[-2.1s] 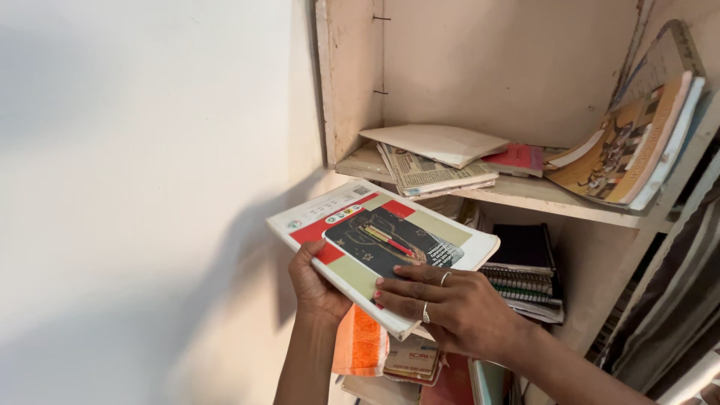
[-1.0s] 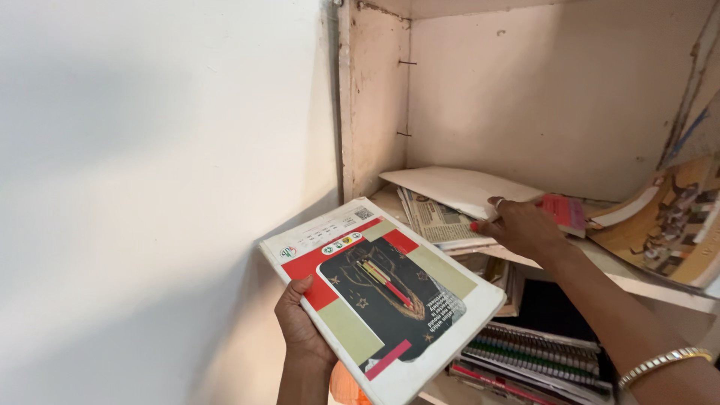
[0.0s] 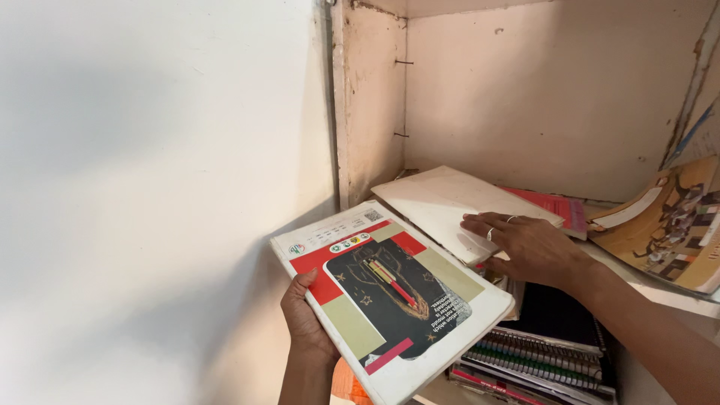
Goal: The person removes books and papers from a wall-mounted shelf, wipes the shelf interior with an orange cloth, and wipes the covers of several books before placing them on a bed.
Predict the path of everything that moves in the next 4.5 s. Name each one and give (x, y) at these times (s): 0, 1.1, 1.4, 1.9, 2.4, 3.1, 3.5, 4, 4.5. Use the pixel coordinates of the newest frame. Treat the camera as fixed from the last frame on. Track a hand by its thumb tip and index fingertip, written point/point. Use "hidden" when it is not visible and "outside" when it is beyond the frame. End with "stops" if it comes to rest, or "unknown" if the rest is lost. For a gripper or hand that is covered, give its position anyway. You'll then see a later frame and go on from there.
notebook with pencil rocket cover: (389, 297) (353, 320) (326, 312) hidden hidden hidden hidden hidden hidden
plain white covered book: (461, 209) (379, 286) (379, 300) (363, 304) (350, 313) (360, 313) (366, 318) (363, 319) (368, 357)
newspaper-covered book: (445, 222) (445, 222) (445, 222) (445, 222) (457, 210) (446, 199) (448, 214) (436, 199) (370, 258)
orange cloth: (350, 385) (366, 397) (360, 395) (346, 403) outside outside outside outside outside
left hand: (315, 272)/(340, 257) (283, 271)/(328, 244) (291, 259)/(336, 243) (315, 297)/(333, 274) (296, 306)/(315, 284) (302, 302)/(321, 286) (305, 304)/(322, 287) (301, 303)/(318, 289) (286, 294)/(327, 282)
right hand: (492, 262)/(465, 221) (440, 337)/(408, 295) (441, 369)/(390, 334) (417, 386)/(383, 336) (485, 258)/(480, 216) (489, 228)/(480, 217) (482, 248)/(478, 236) (481, 216)/(457, 194) (458, 259)/(416, 240)

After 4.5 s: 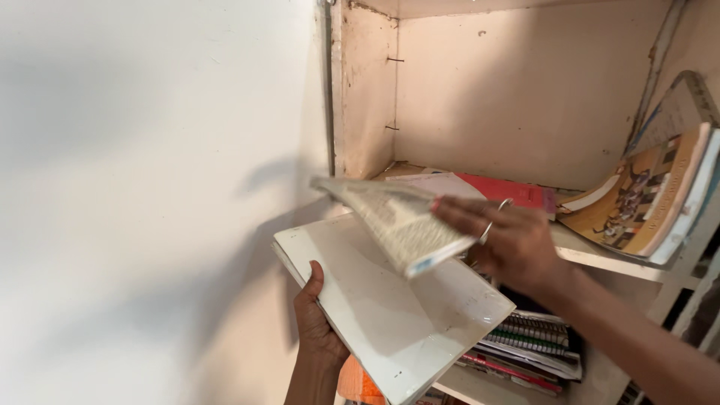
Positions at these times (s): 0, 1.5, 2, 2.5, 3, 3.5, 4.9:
plain white covered book: (388, 309) (435, 346) (426, 353) (432, 342) (420, 364) hidden hidden
newspaper-covered book: (399, 219) (378, 290) (377, 289) (379, 278) (371, 323) (343, 362) hidden
coverless lined notebook: (439, 186) (450, 210) (454, 211) (457, 169) (385, 255) (382, 306) outside
orange cloth: (359, 382) (350, 384) (350, 374) (353, 367) (361, 377) outside hidden
left hand: (315, 260)/(345, 256) (323, 286)/(342, 274) (321, 282)/(341, 268) (323, 268)/(343, 258) (309, 257)/(337, 241) (306, 283)/(349, 266) outside
right hand: (466, 228)/(434, 210) (451, 261)/(451, 219) (467, 234)/(447, 216) (508, 183)/(487, 160) (434, 277)/(400, 260) outside/(398, 327) outside

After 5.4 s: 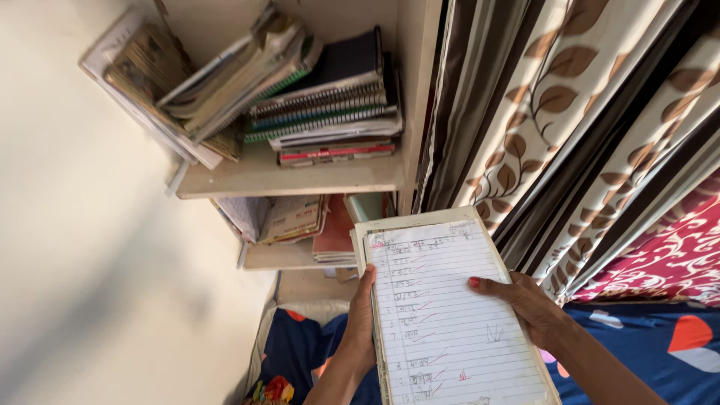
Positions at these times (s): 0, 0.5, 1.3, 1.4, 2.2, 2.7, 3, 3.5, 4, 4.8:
coverless lined notebook: (448, 315) (455, 351) (409, 358) (406, 358) (419, 357) stops
orange cloth: hidden (369, 333) (347, 338) (346, 336) (342, 339) (343, 331) (351, 301) (376, 326) (390, 304) (373, 349)
left hand: (370, 267)/(405, 271) (359, 311)/(359, 311) (339, 332)/(337, 329) (340, 333)/(336, 328) (345, 341)/(339, 335) (342, 326)/(338, 323) (341, 293)/(337, 289) (367, 270)/(355, 247) (369, 289)/(352, 270) (335, 200)/(332, 183)
right hand: (475, 286)/(480, 290) (476, 340)/(479, 338) (424, 356)/(427, 356) (420, 356)/(423, 355) (431, 354)/(434, 352) (446, 346)/(448, 340) (438, 310)/(438, 305) (407, 331)/(400, 259) (404, 289)/(388, 274) (394, 204)/(386, 195)

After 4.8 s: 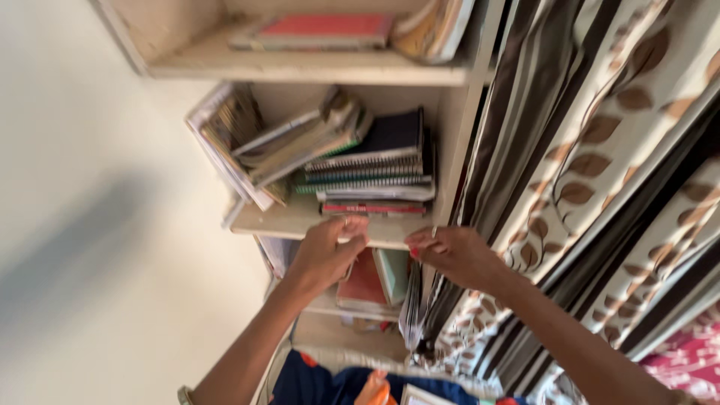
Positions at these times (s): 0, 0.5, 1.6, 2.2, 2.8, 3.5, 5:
notebooks with orange picture cover: (433, 30) (433, 30) (448, 26) outside (379, 19) (301, 102) (275, 106)
left hand: (365, 239)/(364, 225) (327, 29)/(313, 13) (367, 5)/outside outside outside (262, 76)/(265, 88) (238, 86)/(236, 97)
right hand: (418, 254)/(412, 245) (453, 54)/(452, 38) (446, 19)/(494, 27) outside outside (391, 68)/(406, 48) outside

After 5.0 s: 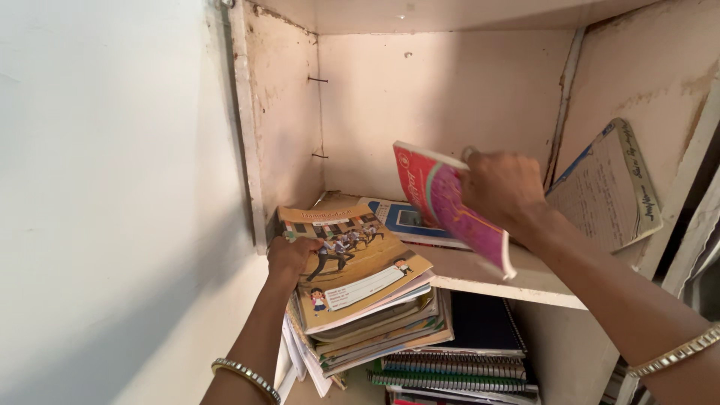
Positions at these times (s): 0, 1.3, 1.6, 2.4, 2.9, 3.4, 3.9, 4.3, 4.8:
notebooks with orange picture cover: (351, 261) (373, 328) (382, 324) hidden hidden hidden hidden hidden hidden
red and purple book: (450, 205) (367, 271) (372, 269) (376, 262) (375, 264) (374, 268) (377, 266) (377, 270) (373, 262)
blue and white book: (407, 222) (407, 222) (407, 222) (460, 206) (471, 203) (471, 201) (469, 207) (482, 199) (443, 185)
left hand: (319, 240)/(310, 250) (329, 245)/(320, 253) (330, 246)/(320, 259) (332, 240)/(324, 253) (326, 241)/(318, 253) (327, 247)/(319, 255) (330, 251)/(324, 259) (331, 253)/(319, 262) (330, 244)/(304, 255)
right hand: (463, 173)/(474, 170) (379, 247)/(384, 238) (462, 256)/(483, 226) (462, 237)/(480, 228) (453, 234)/(471, 224) (461, 221)/(449, 205) (465, 225)/(454, 226) (478, 223)/(470, 222) (470, 212)/(454, 200)

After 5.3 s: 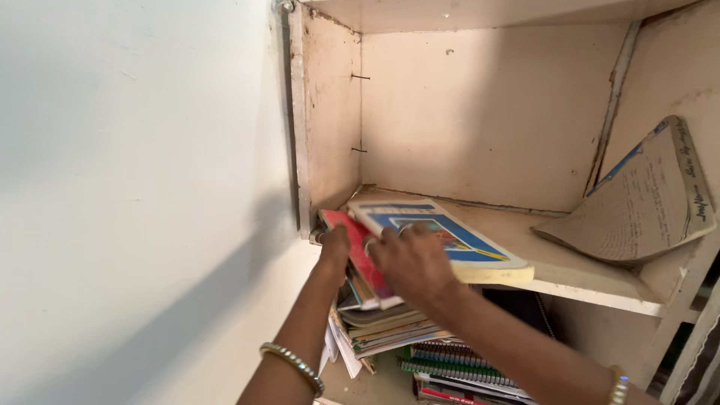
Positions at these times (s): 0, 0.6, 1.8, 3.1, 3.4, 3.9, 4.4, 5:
notebooks with orange picture cover: (358, 295) hidden (429, 274) (430, 270) (428, 271) (439, 302) outside outside
red and purple book: (358, 250) (350, 226) (428, 257) (435, 254) (433, 257) (405, 223) (499, 322) outside
blue and white book: (436, 239) (438, 249) (494, 245) (515, 291) (529, 292) (562, 333) outside hidden
worn notebook with torn cover: (644, 200) (644, 200) (628, 219) (492, 234) (502, 239) (522, 266) outside outside
left hand: (348, 215)/(351, 233) (396, 239)/(386, 236) (446, 224)/(412, 228) (446, 205)/(430, 224) (446, 205)/(438, 221) (455, 226)/(439, 236) (575, 389)/(556, 379) outside
right hand: (388, 258)/(383, 248) (392, 289)/(400, 283) (628, 212)/(672, 198) (543, 250)/(521, 230) (533, 225)/(567, 233) (577, 258)/(575, 290) (651, 403)/outside outside

